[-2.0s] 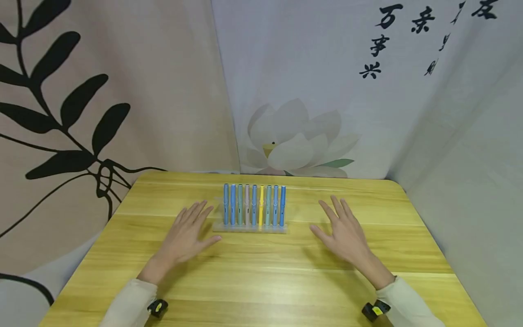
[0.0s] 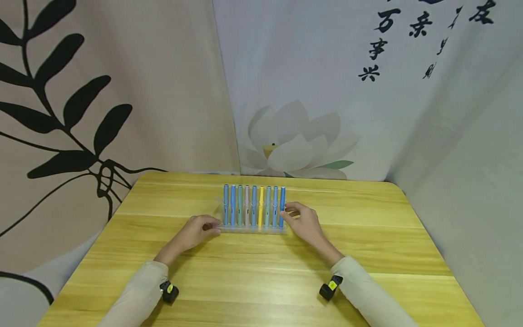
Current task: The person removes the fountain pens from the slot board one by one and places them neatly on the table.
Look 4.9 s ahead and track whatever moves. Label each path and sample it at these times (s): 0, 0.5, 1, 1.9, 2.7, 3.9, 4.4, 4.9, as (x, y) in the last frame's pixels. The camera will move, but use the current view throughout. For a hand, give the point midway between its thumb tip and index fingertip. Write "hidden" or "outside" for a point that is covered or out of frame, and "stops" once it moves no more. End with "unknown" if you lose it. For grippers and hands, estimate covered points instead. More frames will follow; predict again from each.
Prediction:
dark blue fountain pen: (282, 207) (282, 207) (282, 207) (288, 202) (305, 208) (316, 219) (317, 224) (317, 226)
right hand: (277, 209) (276, 210) (276, 209) (283, 202) (299, 207) (310, 218) (311, 222) (311, 223)

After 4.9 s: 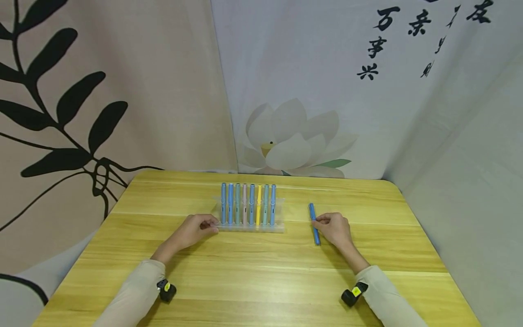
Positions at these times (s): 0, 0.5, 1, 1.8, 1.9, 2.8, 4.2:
right hand: (309, 222) (308, 222) (308, 221) (291, 206) (288, 207) (269, 207) (270, 202)

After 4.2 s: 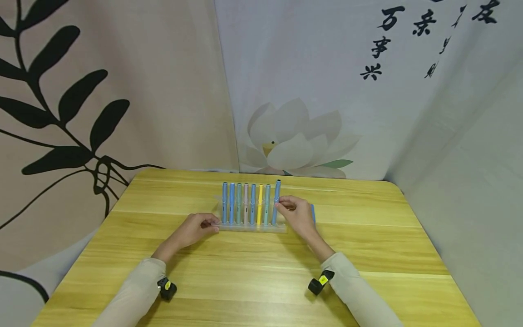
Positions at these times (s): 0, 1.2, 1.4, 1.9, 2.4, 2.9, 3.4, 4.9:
light blue fountain pen: (276, 203) (304, 202) (308, 205) (318, 210) (322, 218) (323, 222) stops
right hand: (271, 202) (299, 202) (303, 204) (311, 209) (316, 215) (317, 220) (317, 220) (312, 211)

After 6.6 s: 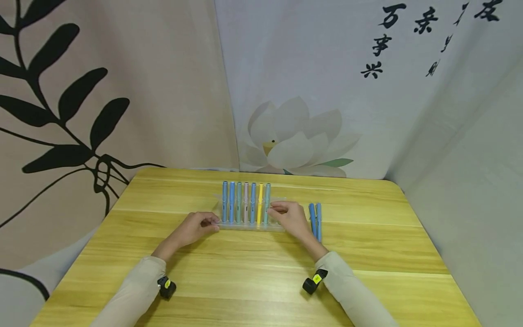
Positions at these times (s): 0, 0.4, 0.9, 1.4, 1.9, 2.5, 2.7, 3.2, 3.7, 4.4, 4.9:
pale green fountain pen: (267, 204) (267, 204) (268, 204) (272, 200) (282, 199) (301, 202) (309, 203) (322, 208) (330, 215) (329, 220) (327, 223)
right hand: (263, 207) (261, 207) (262, 208) (267, 201) (276, 201) (296, 204) (303, 206) (316, 209) (325, 215) (324, 219) (322, 220)

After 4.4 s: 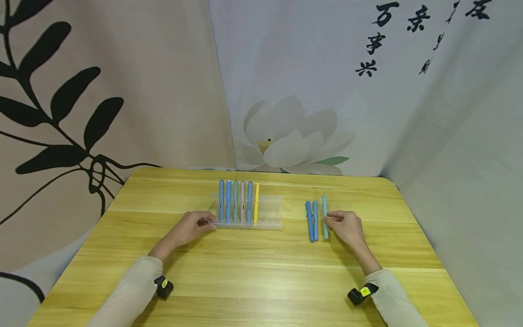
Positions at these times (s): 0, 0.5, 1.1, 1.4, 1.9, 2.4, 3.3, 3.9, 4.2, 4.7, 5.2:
yellow fountain pen: (257, 203) (257, 203) (257, 203) (257, 203) (257, 203) (257, 203) (257, 203) (256, 203) (257, 203) (259, 199) (271, 195)
right hand: (321, 216) (319, 218) (317, 218) (319, 215) (306, 204) (282, 205) (255, 207) (251, 207) (250, 207) (252, 202) (264, 198)

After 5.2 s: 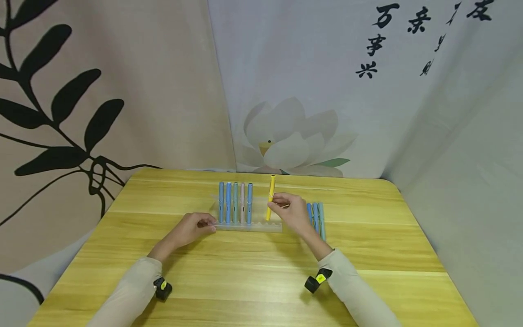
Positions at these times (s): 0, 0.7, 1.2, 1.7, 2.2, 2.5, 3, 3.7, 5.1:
yellow fountain pen: (270, 197) (291, 197) (306, 199) (321, 203) (330, 213) (332, 216) (331, 219) (330, 221) hidden
right hand: (264, 200) (285, 199) (300, 201) (314, 206) (324, 213) (326, 217) (326, 220) (324, 221) (296, 208)

